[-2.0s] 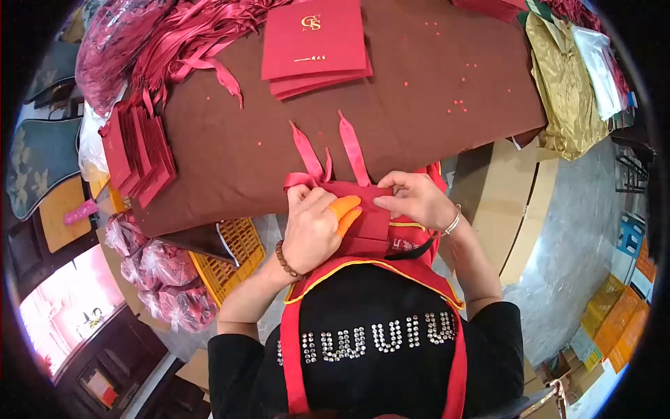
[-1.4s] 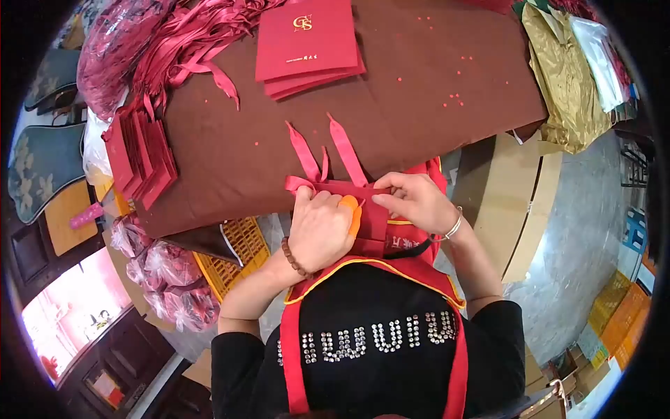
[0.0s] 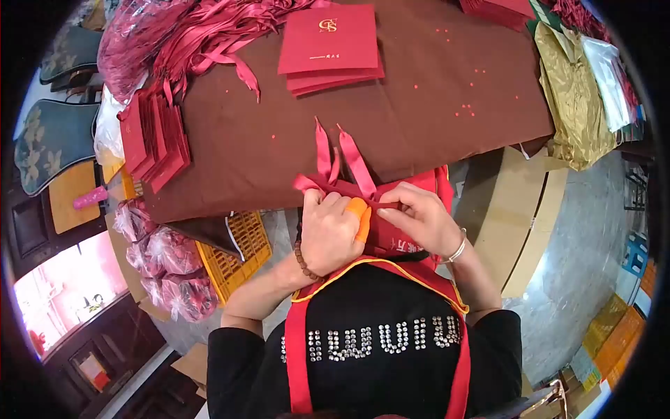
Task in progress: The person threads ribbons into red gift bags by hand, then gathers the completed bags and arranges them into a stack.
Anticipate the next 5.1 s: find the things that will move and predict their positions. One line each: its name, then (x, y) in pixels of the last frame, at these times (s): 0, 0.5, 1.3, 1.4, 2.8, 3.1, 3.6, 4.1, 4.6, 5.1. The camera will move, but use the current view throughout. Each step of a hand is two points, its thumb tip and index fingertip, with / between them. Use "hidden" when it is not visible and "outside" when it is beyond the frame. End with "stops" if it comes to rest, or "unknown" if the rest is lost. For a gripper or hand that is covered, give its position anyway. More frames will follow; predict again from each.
red gift bag with gold logo: (368, 223) (364, 228) (352, 231) (347, 232) (334, 225) (321, 224) (324, 177) (287, 193) (146, 131) (126, 130)
red satin ribbon: (306, 183) (293, 178) (333, 214) (335, 222) (318, 223) (341, 171) (347, 149) (293, 151) hidden hidden
left hand: (363, 219)/(355, 217) (357, 217)/(352, 202) (352, 211)/(351, 202) (348, 208)/(348, 205) (354, 156)/(352, 158) (330, 113)/(329, 115) (233, 149)/(254, 124) (246, 181)/(237, 135) (123, 123)/(116, 118) (205, 59)/(204, 59)
right hand: (386, 215)/(382, 204) (382, 218)/(380, 205) (377, 222)/(374, 212) (375, 222)/(371, 211) (369, 224)/(365, 209) (361, 228)/(358, 209) (370, 195)/(382, 163) (324, 162)/(337, 151) (321, 169)/(320, 161) (387, 78)/(390, 70)

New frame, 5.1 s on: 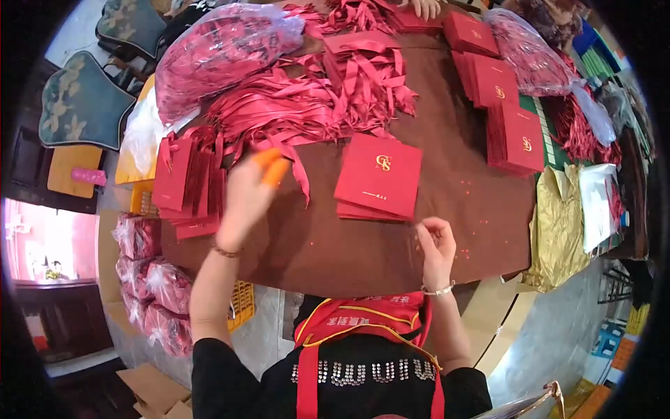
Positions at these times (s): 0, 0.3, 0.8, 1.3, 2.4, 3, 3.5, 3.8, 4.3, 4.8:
red gift bag with gold logo: (379, 174) (383, 178) (387, 228) (382, 226) (376, 260) (381, 263) (382, 267) (382, 270) (375, 272) (366, 276)
red satin ribbon: hidden (291, 155) (296, 162) (301, 162) (323, 195) (328, 198) (334, 202) (335, 204) (344, 191) (342, 255)
left hand: (284, 164)/(278, 157) (353, 191)/(336, 175) (298, 207)/(312, 194) (325, 215)/(327, 207) (355, 243)/(355, 236) (359, 248)/(359, 239) (366, 246)/(364, 241) (369, 250)/(365, 244) (371, 248)/(371, 235) (362, 238)/(360, 239)
right hand: (417, 230)/(421, 223) (411, 216)/(421, 192) (428, 242)/(438, 224) (390, 210)/(397, 186) (389, 227)/(389, 227) (391, 238)/(386, 232) (391, 244)/(384, 237) (389, 247)/(383, 235) (390, 254)/(384, 241) (377, 261)/(376, 256)

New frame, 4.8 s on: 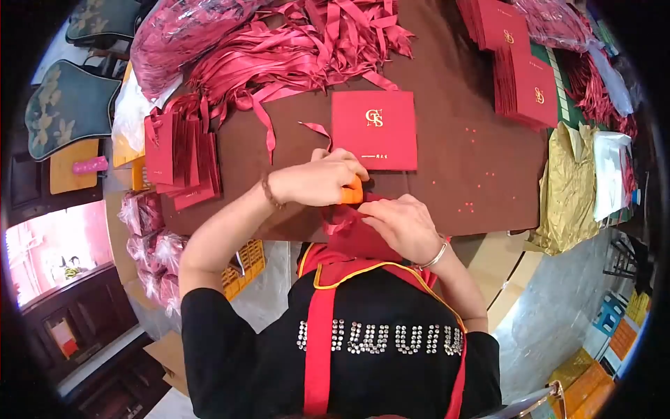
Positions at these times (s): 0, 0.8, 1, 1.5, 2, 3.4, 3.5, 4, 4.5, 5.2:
red gift bag with gold logo: (361, 233) (365, 230) (367, 224) (376, 219) (381, 221) (399, 228) (401, 229) (401, 233) (396, 232) (392, 238)
red satin ribbon: (331, 215) (336, 208) (332, 200) (333, 181) (337, 182) (377, 203) (377, 202) hidden hidden hidden
left hand: (354, 193)/(353, 193) (368, 161)/(367, 162) (359, 144)/(359, 138) (318, 120)/(300, 129) (275, 117)/(273, 111) (394, 228)/(395, 222) (392, 229)/(394, 220) (398, 227)/(397, 222) (387, 224)/(386, 221) (401, 219)/(404, 205)
right hand: (369, 219)/(368, 213) (372, 217)/(369, 207) (376, 204)/(373, 192) (399, 216)/(410, 195) (409, 222)/(419, 205) (419, 228)/(416, 221) (419, 228)/(416, 221) (413, 227)/(410, 220) (412, 228)/(410, 220) (400, 231)/(407, 217)

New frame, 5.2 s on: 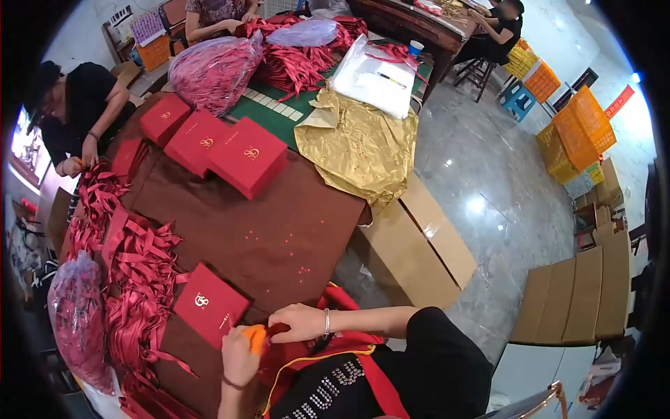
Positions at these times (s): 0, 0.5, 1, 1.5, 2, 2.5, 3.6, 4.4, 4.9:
red gift bag with gold logo: (277, 349) (270, 355) (270, 356) (270, 356) (270, 359) (269, 363) (270, 349) (256, 344) (255, 344)
red satin ribbon: hidden (262, 363) (265, 359) (273, 352) (278, 356) (275, 349) (251, 307) (218, 320) (216, 321)
left hand: (265, 337)/(258, 328) (260, 332)/(261, 331) (259, 336)/(257, 334) (259, 333)/(261, 331) (262, 334)/(262, 333) (250, 326)/(250, 327) (247, 334)/(242, 320) (194, 383)/(186, 369) (215, 379)/(212, 375)
right hand: (276, 341)/(274, 328) (275, 343)/(274, 332) (275, 342)/(273, 334) (275, 343)/(271, 335) (276, 340)/(273, 334) (278, 343)/(276, 337) (270, 328)/(261, 300) (255, 326)/(240, 314) (248, 331)/(235, 320)

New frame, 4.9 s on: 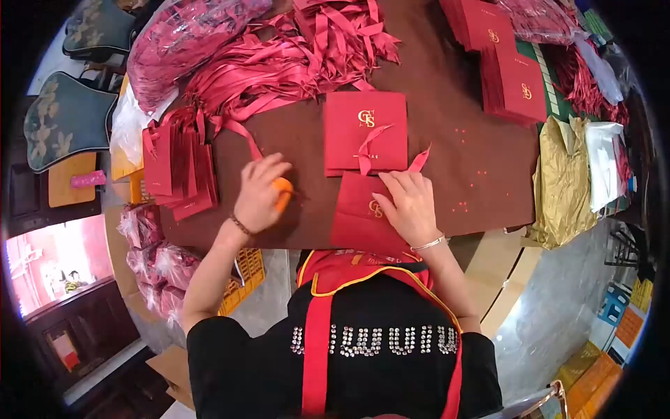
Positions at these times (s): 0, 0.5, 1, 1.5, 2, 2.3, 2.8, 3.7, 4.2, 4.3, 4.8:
red gift bag with gold logo: (372, 213) (370, 228) (372, 231) (374, 232) (367, 240) (360, 245) (365, 244) (372, 232) (376, 232) (377, 233) (384, 233)
red satin ribbon: (364, 155) (371, 168) (372, 170) (371, 172) (369, 183) (382, 183) (381, 185) (381, 187) (384, 188) (385, 188) (395, 186)
red satin ribbon: (245, 136) (274, 175) (278, 174) (282, 174) (286, 165) (283, 171) (316, 214) (318, 180) (307, 195) (318, 213) (374, 213)
left hand: (285, 194)/(287, 189) (349, 219)/(347, 204) (352, 211)/(355, 203) (350, 217)/(352, 206) (363, 217)/(359, 202) (358, 214)/(361, 211) (366, 218)/(366, 215) (282, 136)/(279, 124) (291, 138)/(289, 137) (322, 159)/(322, 157) (383, 219)/(389, 211)
right hand: (380, 195)/(384, 175) (378, 200)/(381, 192) (377, 202)/(380, 195) (378, 209)/(379, 197) (379, 221)/(378, 210) (372, 229)/(376, 223) (374, 231)/(377, 223) (405, 229)/(409, 208) (404, 229)/(414, 212) (405, 231)/(413, 214) (414, 221)/(416, 217)

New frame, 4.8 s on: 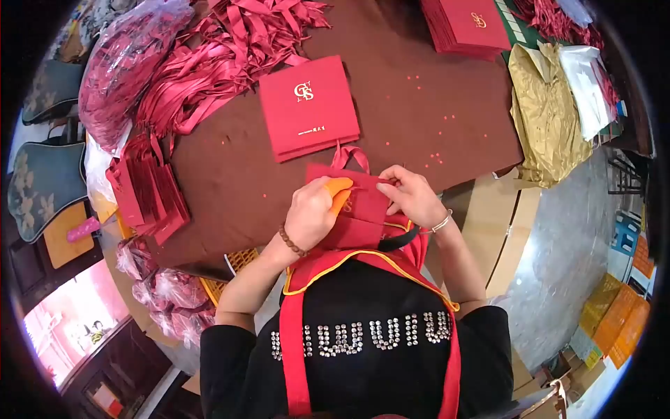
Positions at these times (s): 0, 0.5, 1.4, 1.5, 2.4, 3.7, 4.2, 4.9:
red gift bag with gold logo: (350, 207) (351, 208) (357, 216) (361, 214) (329, 223) (328, 227) (330, 228) (325, 229)
red satin ribbon: (351, 154) (349, 154) (347, 159) (350, 160) hidden hidden hidden (325, 181)
red satin ribbon: (333, 189) (290, 210) (295, 213) (293, 212) (327, 245) (327, 249) (330, 246) (336, 220)
left hand: (343, 193)/(347, 182) (348, 204)/(343, 195) (358, 211)/(354, 208) (358, 211)/(353, 207) (346, 192)/(339, 193) (345, 195)/(336, 199) (348, 192)/(344, 190) (336, 130)/(336, 128)
right hand: (380, 187)/(383, 182) (375, 190)/(375, 185) (375, 199)/(372, 194) (377, 200)/(373, 194) (350, 217)/(364, 202) (348, 212)/(361, 198) (351, 207)/(362, 197) (356, 211)/(357, 205)

